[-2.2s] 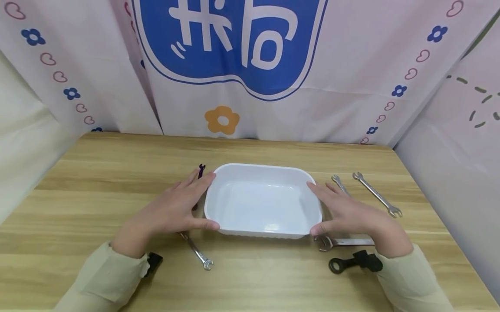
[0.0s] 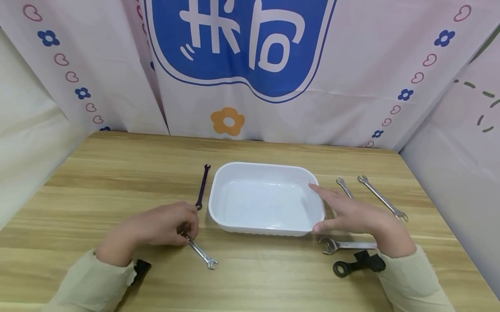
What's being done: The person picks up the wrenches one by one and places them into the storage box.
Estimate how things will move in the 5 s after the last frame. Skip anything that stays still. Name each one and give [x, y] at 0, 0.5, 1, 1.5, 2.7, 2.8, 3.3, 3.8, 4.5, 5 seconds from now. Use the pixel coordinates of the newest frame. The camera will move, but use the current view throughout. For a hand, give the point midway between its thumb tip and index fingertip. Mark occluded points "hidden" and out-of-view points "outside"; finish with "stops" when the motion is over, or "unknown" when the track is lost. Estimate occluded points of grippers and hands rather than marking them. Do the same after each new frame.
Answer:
small silver open-end wrench: [197, 248] [192, 248] [193, 244] [191, 248] [239, 232] [244, 228] [261, 212] [257, 216] [254, 220] [254, 220]
left hand: [183, 241] [178, 244] [176, 244] [174, 249] [220, 231] [224, 229] [243, 214] [241, 218] stops

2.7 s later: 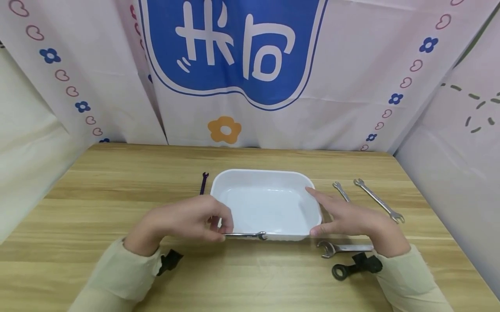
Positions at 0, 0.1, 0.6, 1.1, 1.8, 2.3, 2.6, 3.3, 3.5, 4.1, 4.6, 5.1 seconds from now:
small silver open-end wrench: [236, 236] [241, 232] [258, 216] [254, 221] [252, 225] stops
left hand: [217, 236] [222, 234] [240, 219] [239, 223] [236, 224] [238, 225] [238, 225] [241, 222] [245, 219] [223, 188] [197, 190] [195, 194]

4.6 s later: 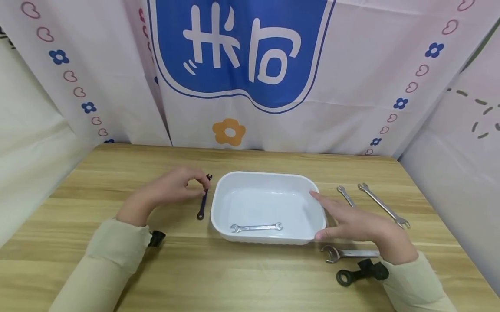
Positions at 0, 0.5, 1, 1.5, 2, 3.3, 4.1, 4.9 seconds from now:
purple combination wrench: [205, 198] [205, 198] [200, 200] [196, 201] [190, 209] [176, 203] [221, 199] [254, 207]
left hand: [201, 191] [198, 195] [197, 197] [191, 202] [182, 208] [175, 203] [216, 203] [248, 209]

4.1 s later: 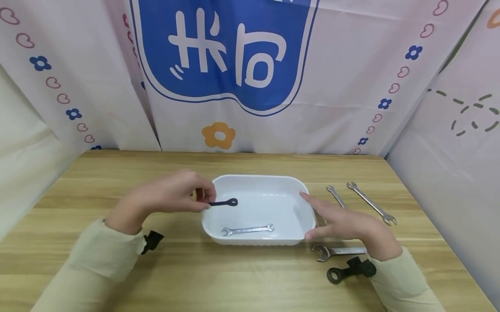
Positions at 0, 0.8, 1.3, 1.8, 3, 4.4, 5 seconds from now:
purple combination wrench: [205, 205] [241, 210] [243, 217] stops
left hand: [206, 207] [238, 212] [240, 219] [238, 222] [237, 223] [234, 202] [225, 202]

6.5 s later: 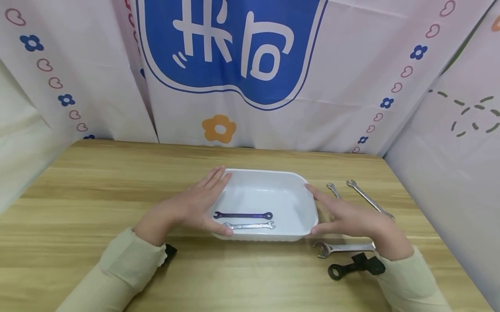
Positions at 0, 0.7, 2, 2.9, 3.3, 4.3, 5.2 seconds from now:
large black combination wrench: [356, 267] [356, 267] [369, 261] [366, 253] [363, 253] [349, 219] [305, 201]
right hand: [302, 206] [331, 231] [346, 268] [345, 258] [345, 257] [328, 222] [287, 207]

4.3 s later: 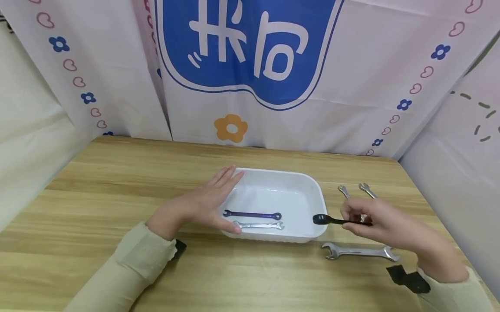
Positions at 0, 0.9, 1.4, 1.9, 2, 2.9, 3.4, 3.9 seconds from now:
large black combination wrench: [360, 223] [316, 204] [291, 207] [283, 213] [283, 214] [281, 215] [278, 217] [279, 219]
right hand: [339, 225] [297, 208] [273, 209] [267, 216] [267, 217] [263, 221] [268, 221] [268, 222]

